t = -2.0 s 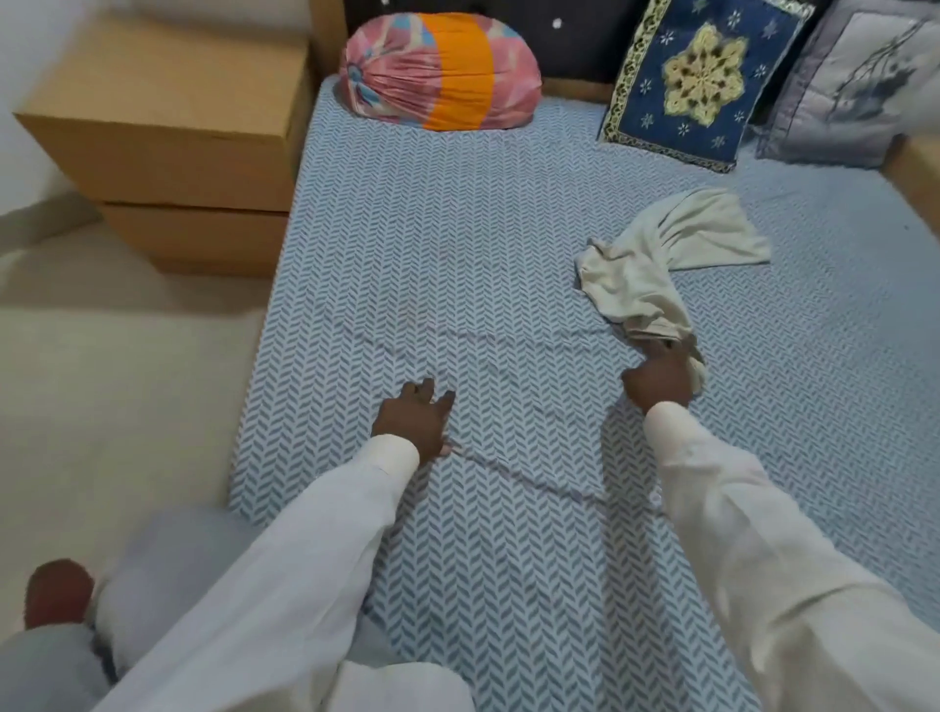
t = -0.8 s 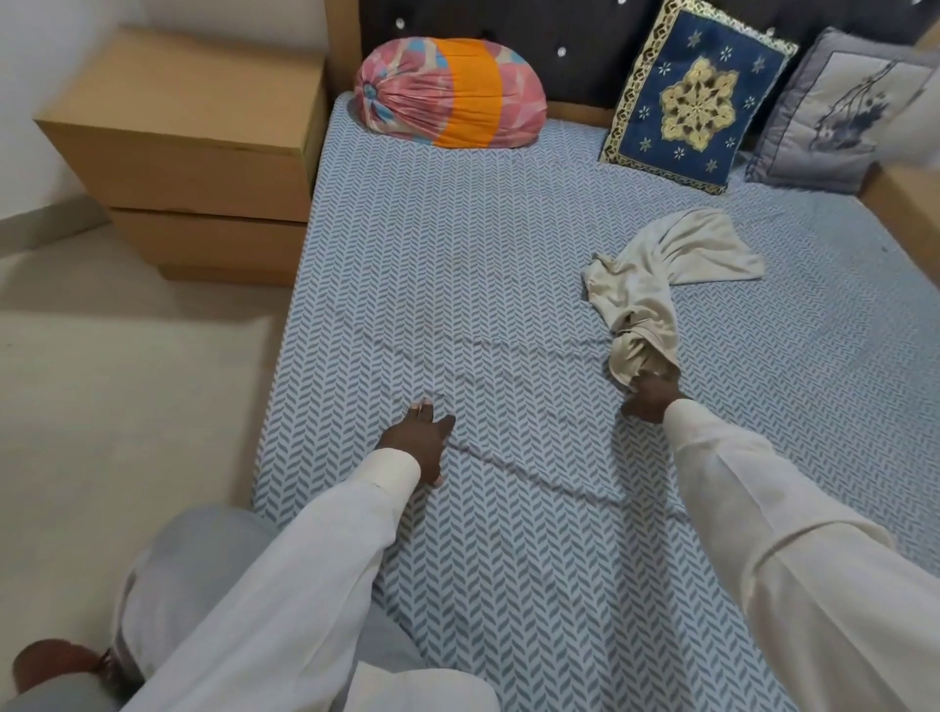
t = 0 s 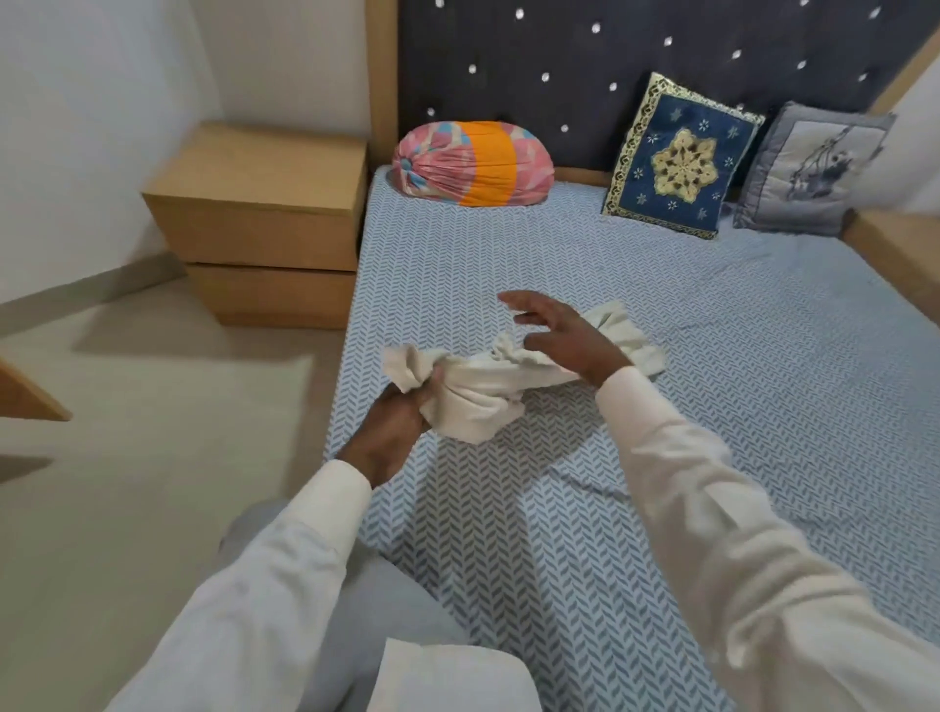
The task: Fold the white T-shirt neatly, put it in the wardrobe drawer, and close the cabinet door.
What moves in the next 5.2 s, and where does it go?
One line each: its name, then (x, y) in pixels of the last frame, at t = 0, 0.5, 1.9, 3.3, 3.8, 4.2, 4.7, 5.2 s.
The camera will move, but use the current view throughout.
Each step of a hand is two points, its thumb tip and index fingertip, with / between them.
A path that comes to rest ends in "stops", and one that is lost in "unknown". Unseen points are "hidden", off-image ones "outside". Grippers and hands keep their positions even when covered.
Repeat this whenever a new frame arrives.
white T-shirt: (507, 377) (429, 352) (461, 449) (546, 456) (553, 454) (542, 495) (531, 451) (508, 374)
left hand: (443, 374)/(455, 360) (351, 349)/(351, 340) (361, 436)/(407, 393) (405, 512)/(414, 507) (416, 507)/(431, 498) (469, 497)/(478, 456) (477, 402)/(467, 398) (422, 398)/(431, 371)
right hand: (526, 349)/(499, 308) (496, 260)/(491, 254) (478, 397)/(478, 390) (520, 558)/(530, 562) (465, 483)/(483, 461) (488, 476)/(470, 471) (536, 360)/(529, 361) (663, 319)/(647, 320)

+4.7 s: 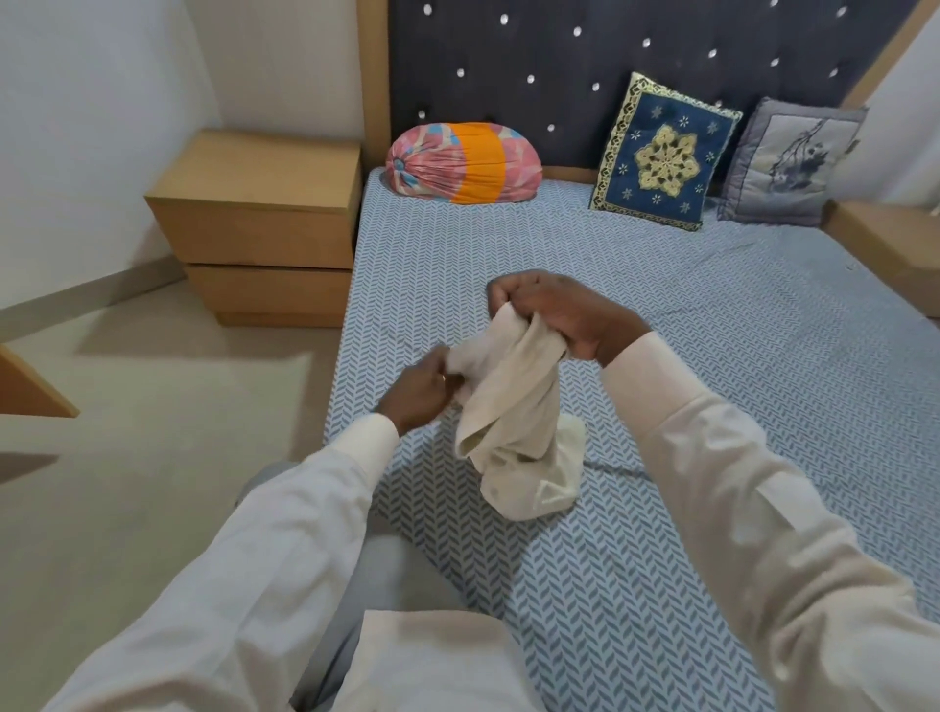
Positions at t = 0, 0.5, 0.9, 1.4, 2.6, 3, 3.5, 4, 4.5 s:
white T-shirt: (517, 408) (496, 346) (478, 396) (486, 396) (489, 396) (476, 383) (481, 398) (491, 401) (558, 42)
left hand: (467, 370)/(459, 369) (416, 371)/(425, 347) (355, 443)/(357, 424) (343, 445)/(361, 431) (381, 429)/(384, 411) (321, 382)/(338, 373) (345, 425)/(350, 413) (382, 363)/(393, 359) outside
right hand: (518, 321)/(511, 319) (640, 291)/(625, 293) (550, 437)/(549, 430) (413, 439)/(406, 428) (392, 428)/(393, 429) (523, 450)/(523, 426) (611, 487)/(609, 465) (588, 430)/(593, 441) (711, 58)/(720, 24)

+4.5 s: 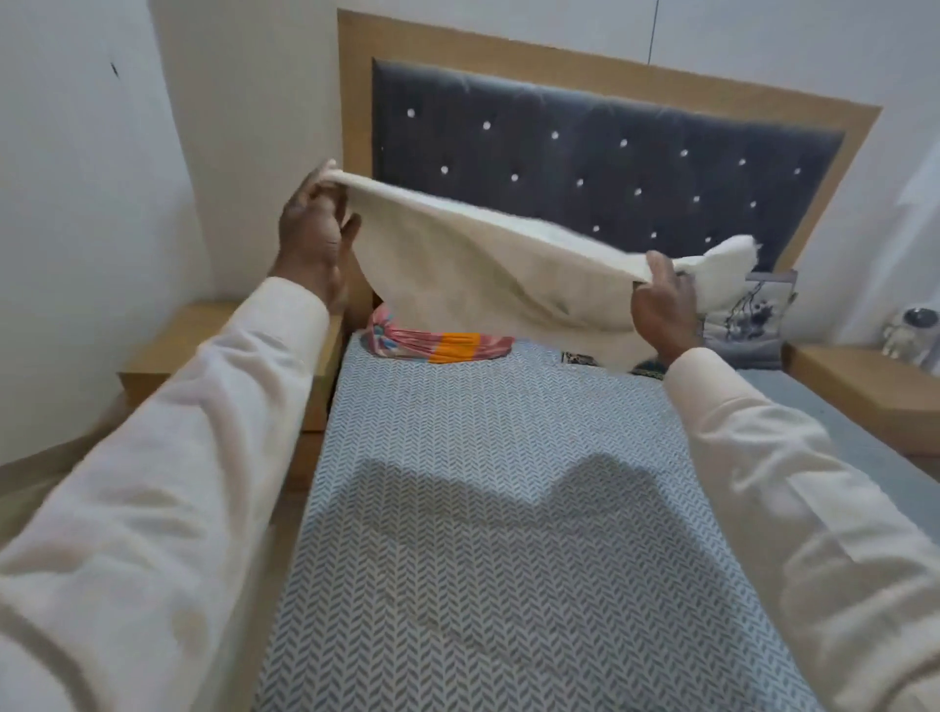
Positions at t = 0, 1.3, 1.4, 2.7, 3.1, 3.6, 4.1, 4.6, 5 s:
white T-shirt: (507, 276) (489, 571) (493, 587) (496, 642) (498, 647) (510, 644) (522, 633) stops
left hand: (341, 189)/(342, 167) outside outside outside/(445, 687) outside/(445, 689) outside/(444, 672) (510, 674)/(491, 605) (526, 654)/(510, 578) (525, 639)/(511, 559)
right hand: (646, 288)/(650, 255) (659, 632)/(656, 622) (678, 659)/(671, 647) (663, 663)/(676, 662) (727, 693)/(758, 693) outside (802, 705)/outside (707, 630)/(711, 620) (694, 582)/(696, 615)

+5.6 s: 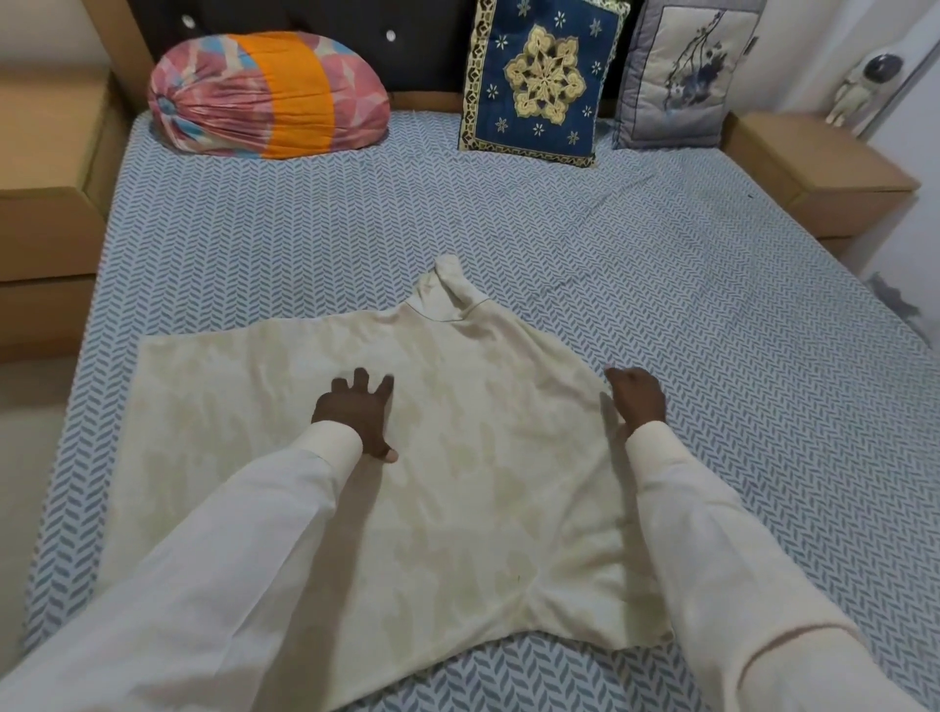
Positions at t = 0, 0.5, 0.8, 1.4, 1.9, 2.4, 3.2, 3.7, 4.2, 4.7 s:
white T-shirt: (376, 484) (376, 479) (385, 475) (386, 480) (375, 467) (369, 461) (362, 471) (371, 488) (365, 508) (357, 538)
left hand: (396, 460)/(389, 371) (394, 463)/(389, 355) (391, 458)/(388, 347) (380, 446)/(374, 361) (262, 356)/(272, 321) (170, 336)/(151, 333) (153, 400)/(105, 419) (146, 516)/(97, 535) (102, 627)/(71, 603) outside/(36, 693)
right hand: (605, 369)/(606, 387) (533, 337)/(540, 340) (553, 317)/(565, 321) (420, 345)/(408, 317) (415, 339)/(404, 311) (417, 344)/(406, 313) (415, 345)/(403, 304) (386, 504)/(381, 458) (422, 600)/(437, 550) (524, 638)/(523, 616)

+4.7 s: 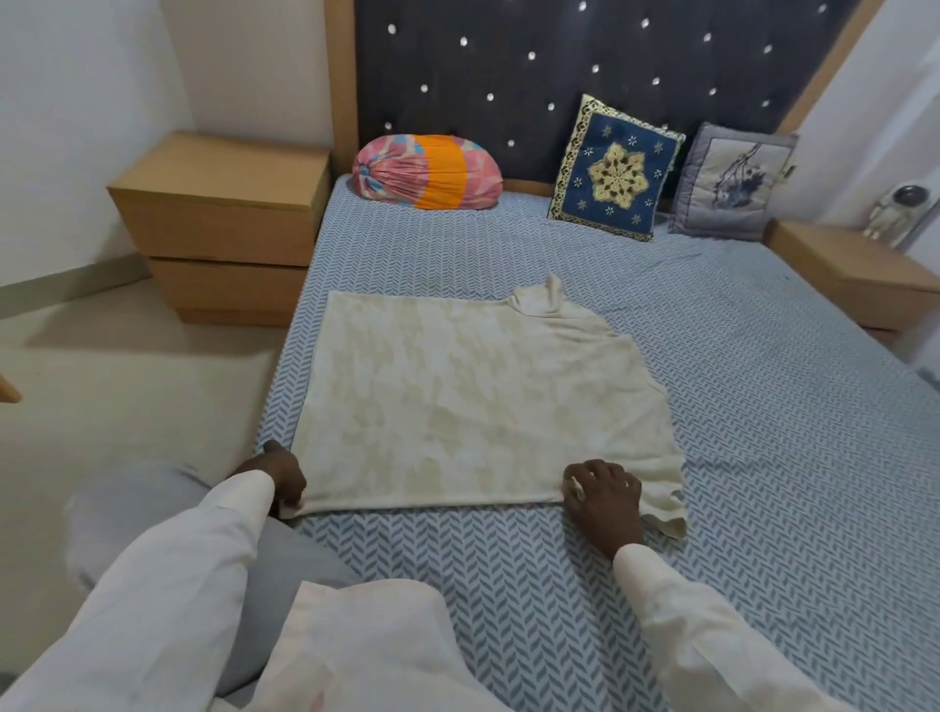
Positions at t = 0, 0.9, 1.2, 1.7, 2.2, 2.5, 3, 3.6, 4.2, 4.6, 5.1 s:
white T-shirt: (473, 399) (476, 403) (476, 404) (479, 403) (485, 411) (485, 410) (489, 393) (487, 359) stops

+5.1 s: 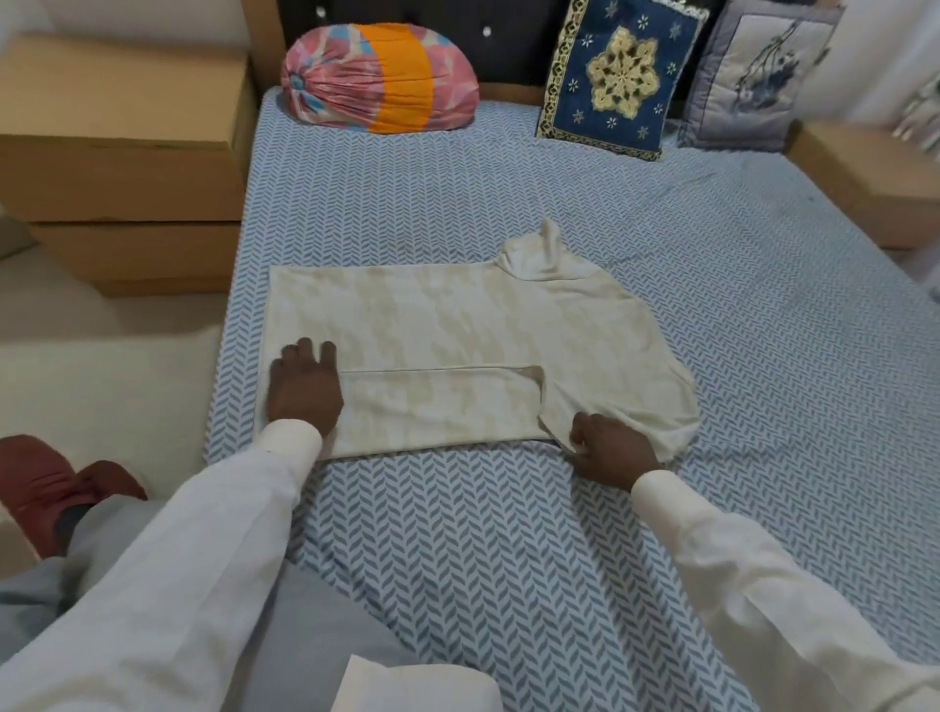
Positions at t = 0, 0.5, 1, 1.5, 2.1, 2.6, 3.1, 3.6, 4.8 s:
white T-shirt: (473, 358) (459, 354) (458, 357) (463, 357) (465, 355) (443, 365) (456, 359) (477, 372) (475, 375)
left hand: (325, 381)/(317, 354) (457, 442)/(437, 393) (460, 443)/(438, 391) (460, 436)/(439, 390) (331, 361)/(311, 353) (296, 275)/(299, 259) (271, 310)/(286, 302) (255, 382)/(273, 375) (396, 363)/(375, 332)
right hand: (570, 460)/(577, 440) (673, 263)/(686, 255) (690, 401)/(691, 401) (544, 388)/(559, 366) (517, 313)/(527, 310) (499, 276)/(490, 252) (538, 301)/(537, 295) (553, 361)/(553, 352) (534, 330)/(546, 311)

